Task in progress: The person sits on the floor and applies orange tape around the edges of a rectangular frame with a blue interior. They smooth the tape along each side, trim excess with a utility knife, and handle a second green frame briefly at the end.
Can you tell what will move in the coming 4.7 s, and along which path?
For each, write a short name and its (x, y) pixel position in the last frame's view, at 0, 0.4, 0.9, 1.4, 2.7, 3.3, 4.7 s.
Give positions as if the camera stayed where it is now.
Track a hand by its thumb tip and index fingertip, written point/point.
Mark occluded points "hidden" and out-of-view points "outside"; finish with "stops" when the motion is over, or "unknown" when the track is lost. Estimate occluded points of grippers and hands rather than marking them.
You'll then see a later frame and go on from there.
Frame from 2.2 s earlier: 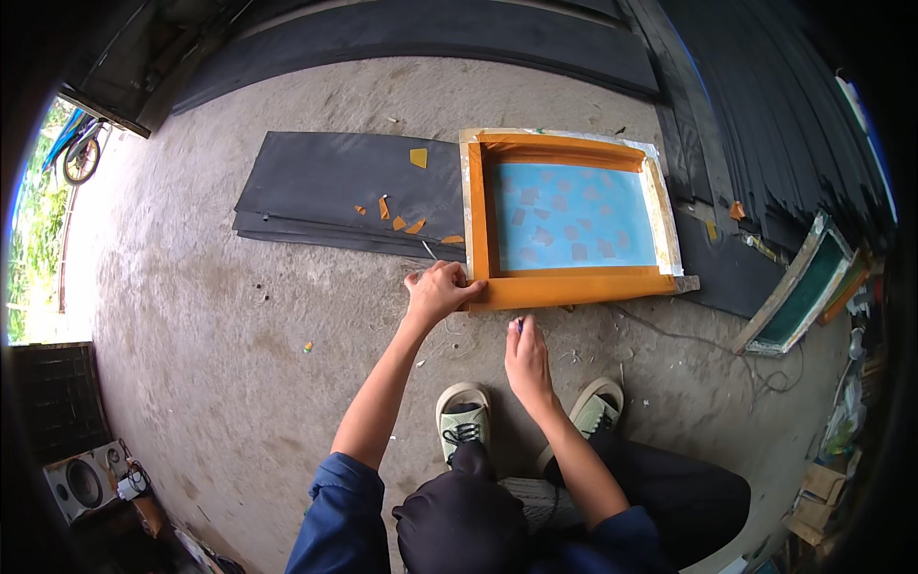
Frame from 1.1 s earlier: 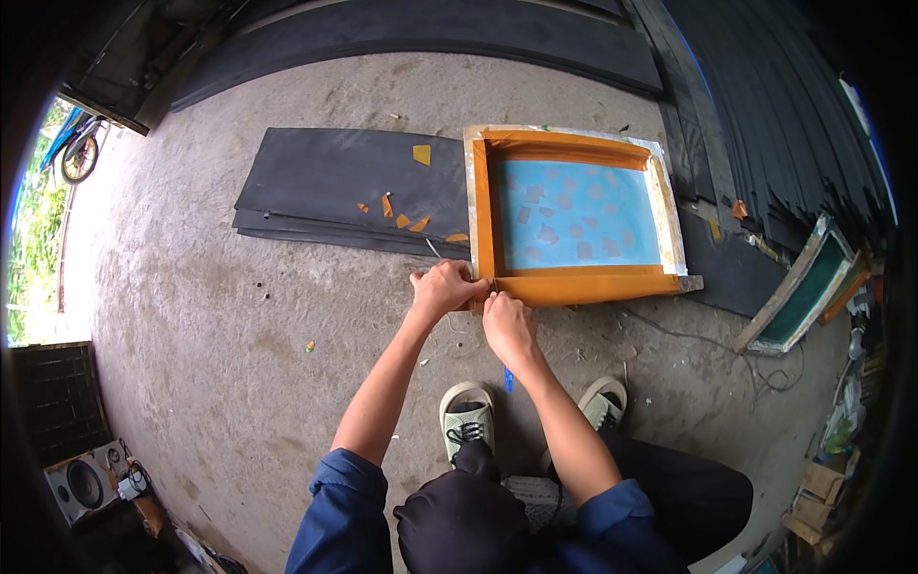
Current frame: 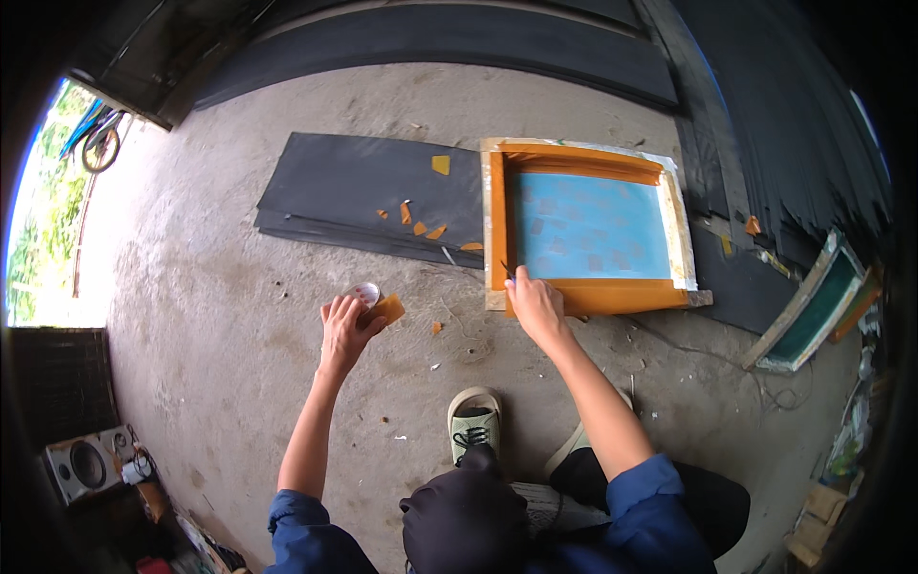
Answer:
roll of orange tape: (372, 301) (409, 323) stops
blue utility knife: (512, 280) (447, 324) (480, 337) stops
long strip of orange tape: (605, 297) (587, 305) (587, 305) (608, 303) (622, 298) (871, 330) (605, 287)
left hand: (384, 322)/(366, 313) (423, 349)/(415, 337) (436, 322)/(425, 303) (639, 301)/(638, 284) (533, 278)/(522, 268) (606, 219)/(609, 189) (504, 263)/(498, 264)
right hand: (508, 286)/(520, 283) (451, 333)/(456, 322) (649, 286)/(645, 272) (667, 300)/(670, 290) (748, 331)/(749, 327) unknown

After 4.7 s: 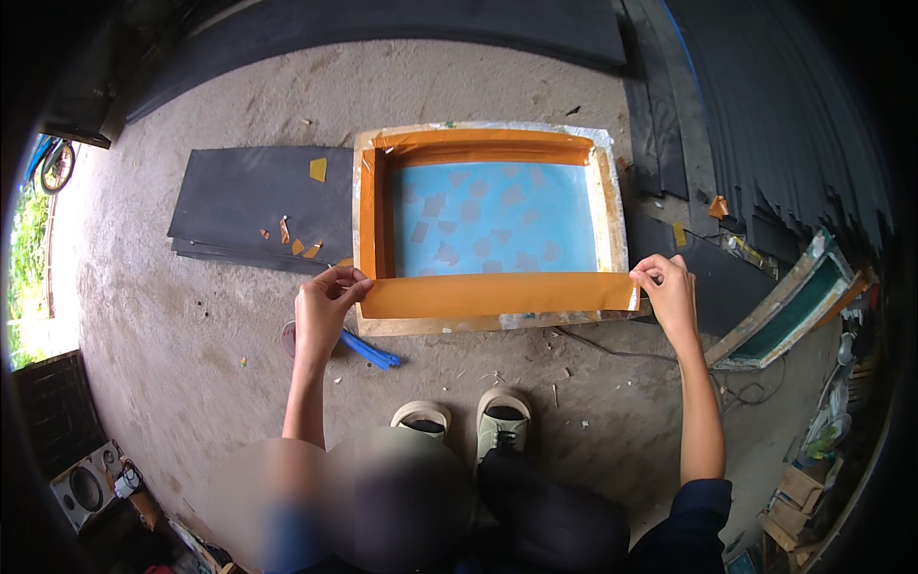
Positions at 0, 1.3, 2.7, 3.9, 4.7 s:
left hand: (367, 282)/(364, 282) (384, 298)/(377, 294) (373, 310)/(377, 302) (575, 278)/(577, 277) (572, 285)/(576, 278)
right hand: (633, 274)/(640, 273) (602, 277)/(607, 274) (604, 289)/(604, 291) (626, 281)/(633, 255) (621, 281)/(629, 253)

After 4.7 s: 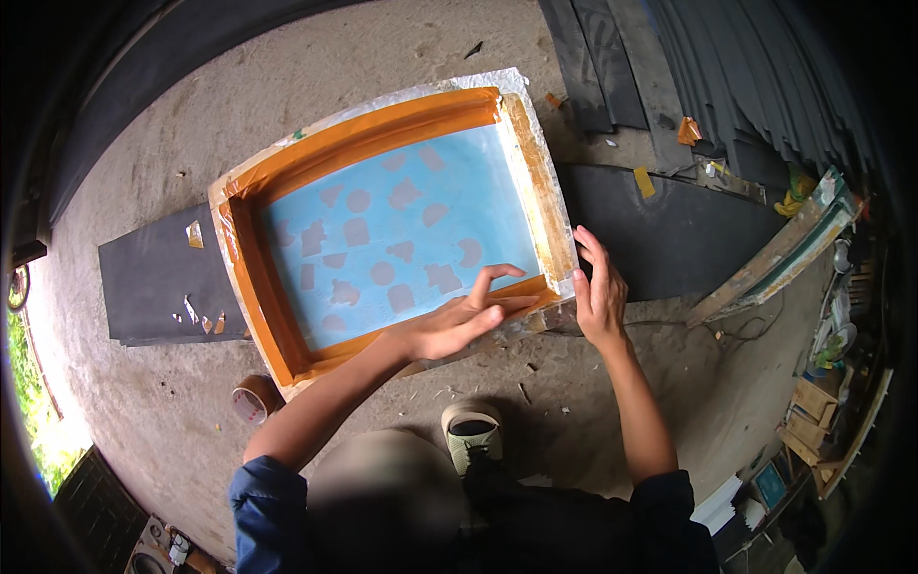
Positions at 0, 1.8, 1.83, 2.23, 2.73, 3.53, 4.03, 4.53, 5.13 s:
long strip of orange tape: (430, 330) (408, 327) (405, 328) (407, 341) (402, 341) (412, 334) (414, 334) (442, 321) (405, 340)
left hand: (502, 311)/(517, 279) (317, 397)/(268, 343) (318, 398)/(266, 343) (326, 396)/(285, 353) (325, 397)/(286, 354) (313, 368)/(314, 376) (312, 372)/(310, 375) (402, 320)/(427, 288) (551, 333)/(549, 293)
right hand: (579, 267)/(583, 230) (489, 317)/(503, 308) (477, 323)/(492, 312) (340, 376)/(353, 361) (349, 364)/(363, 356) (343, 382)/(335, 354) (341, 386)/(334, 355) (529, 308)/(527, 291) (591, 305)/(589, 273)

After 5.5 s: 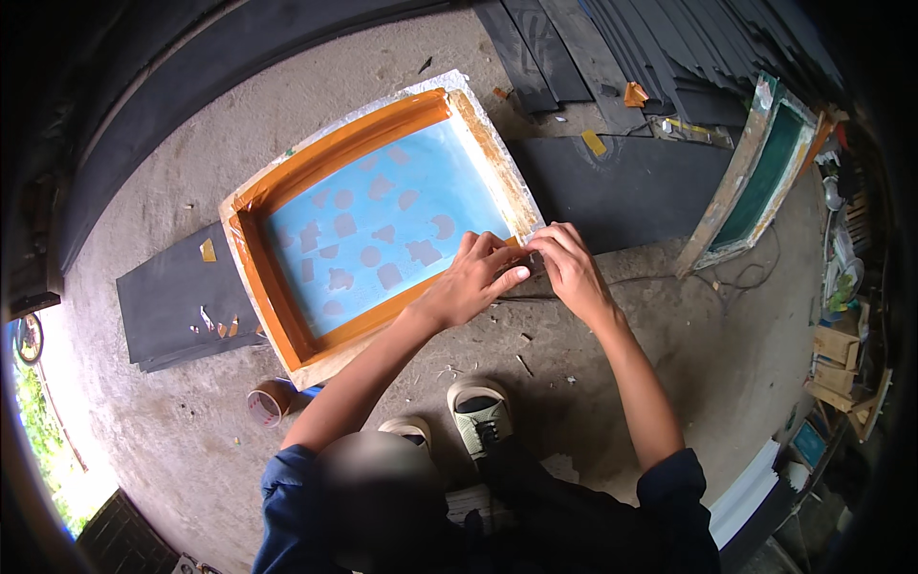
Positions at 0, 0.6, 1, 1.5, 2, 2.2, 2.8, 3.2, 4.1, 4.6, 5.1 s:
blue utility knife: (311, 390) (311, 390) (311, 390) (311, 390) (311, 390) (311, 390) (311, 390) (311, 390) (305, 388) (309, 395) (542, 264)
long strip of orange tape: (394, 309) (391, 308) (390, 307) (377, 317) (388, 310) (382, 315) (404, 304) (392, 313) (371, 342) stops
left hand: (529, 278)/(520, 254) (515, 271)/(515, 257) (511, 279)/(516, 257) (511, 293)/(512, 262) (527, 291)/(527, 253) (512, 252)/(507, 237) (524, 255)/(513, 249) (514, 259)/(501, 254) (294, 440)/(296, 434) (267, 450)/(266, 443) (474, 294)/(470, 276)
right hand: (544, 255)/(535, 247) (545, 257)/(537, 253) (547, 257)/(538, 251) (546, 256)/(537, 251) (548, 252)/(547, 231) (548, 251)/(546, 231) (548, 250)/(546, 234) (548, 252)/(546, 236) (329, 394)/(319, 384) (330, 405)/(317, 390) (540, 287)/(552, 277)

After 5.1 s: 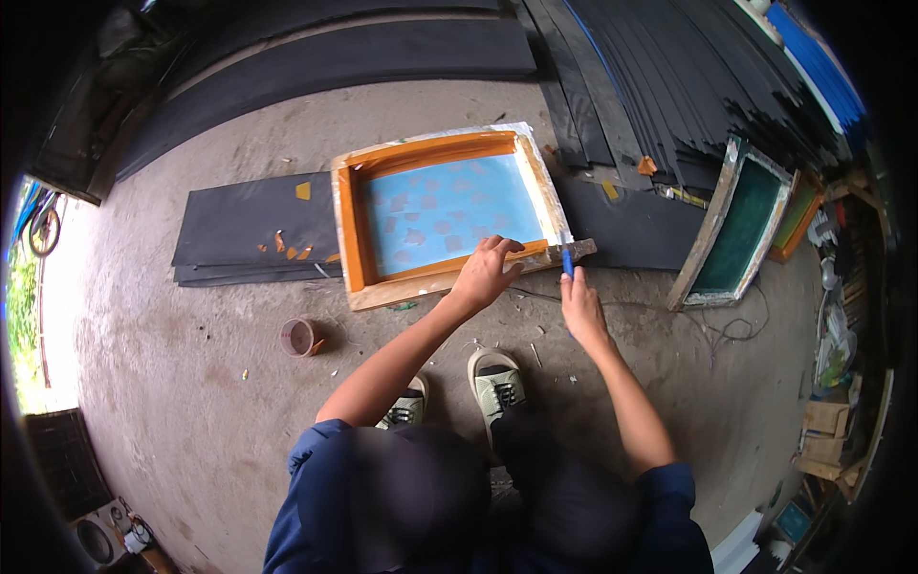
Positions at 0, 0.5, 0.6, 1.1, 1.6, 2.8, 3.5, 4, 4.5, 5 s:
blue utility knife: (567, 260) (554, 277) (554, 277) (551, 279) (549, 279) (611, 239) stops
long strip of orange tape: (438, 268) (463, 264) (465, 264) (464, 266) (466, 267) (490, 257) (445, 256) stops
left hand: (518, 263)/(516, 251) (539, 259)/(537, 252) (539, 259)/(537, 252) (538, 260)/(536, 255) (537, 258)/(537, 251) (501, 279)/(488, 239) (539, 259)/(544, 254) (545, 267)/(550, 253) (543, 257)/(553, 251) (517, 267)/(530, 251)
right hand: (563, 273)/(572, 274) (550, 293)/(561, 288) (550, 293)/(561, 288) (545, 295)/(558, 291) (542, 294)/(554, 292) (519, 280)/(515, 241) (559, 249)/(555, 249) (573, 247)/(571, 249) (575, 241)/(573, 243) (576, 238)/(571, 234)

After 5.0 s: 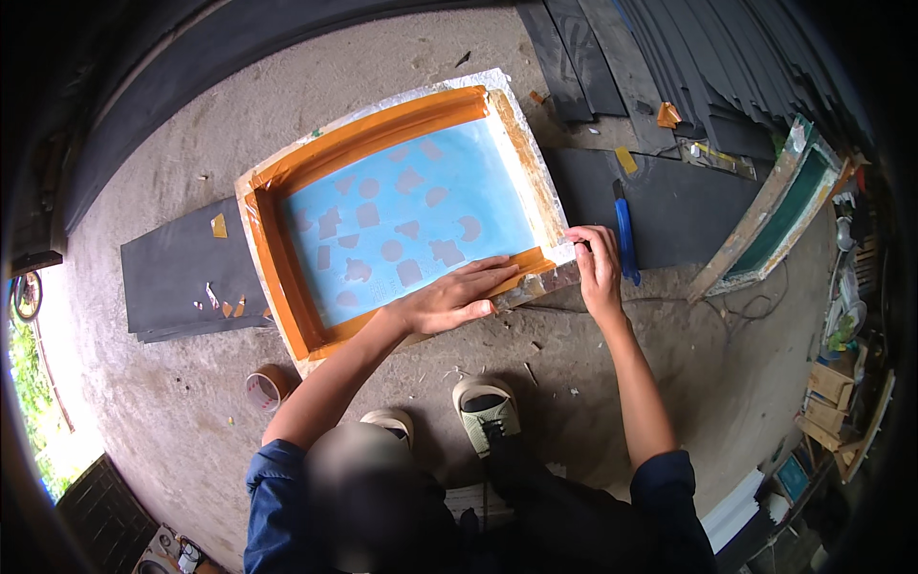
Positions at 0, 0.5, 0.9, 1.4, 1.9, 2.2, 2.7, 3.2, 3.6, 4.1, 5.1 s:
long strip of orange tape: (390, 311) (396, 308) (408, 308) (415, 304) (426, 301) (421, 302) (442, 299) stops
left hand: (494, 316)/(514, 262) (501, 367)/(520, 270) (516, 361)/(527, 270) (490, 364)/(484, 277) (401, 348)/(378, 281) (374, 380)/(339, 312) (308, 356)/(297, 333) (313, 366)/(305, 343) (305, 362)/(302, 339) (306, 363)/(299, 340) (354, 385)/(327, 346)
right hand: (578, 243)/(572, 234) (575, 245)/(569, 233) (570, 244)/(566, 230) (559, 253)/(558, 232) (452, 301)/(466, 295) (432, 303)/(445, 299) (335, 341)/(345, 334) (337, 363)/(338, 345) (349, 358)/(334, 353) (364, 384)/(341, 370) (392, 369)/(393, 321)

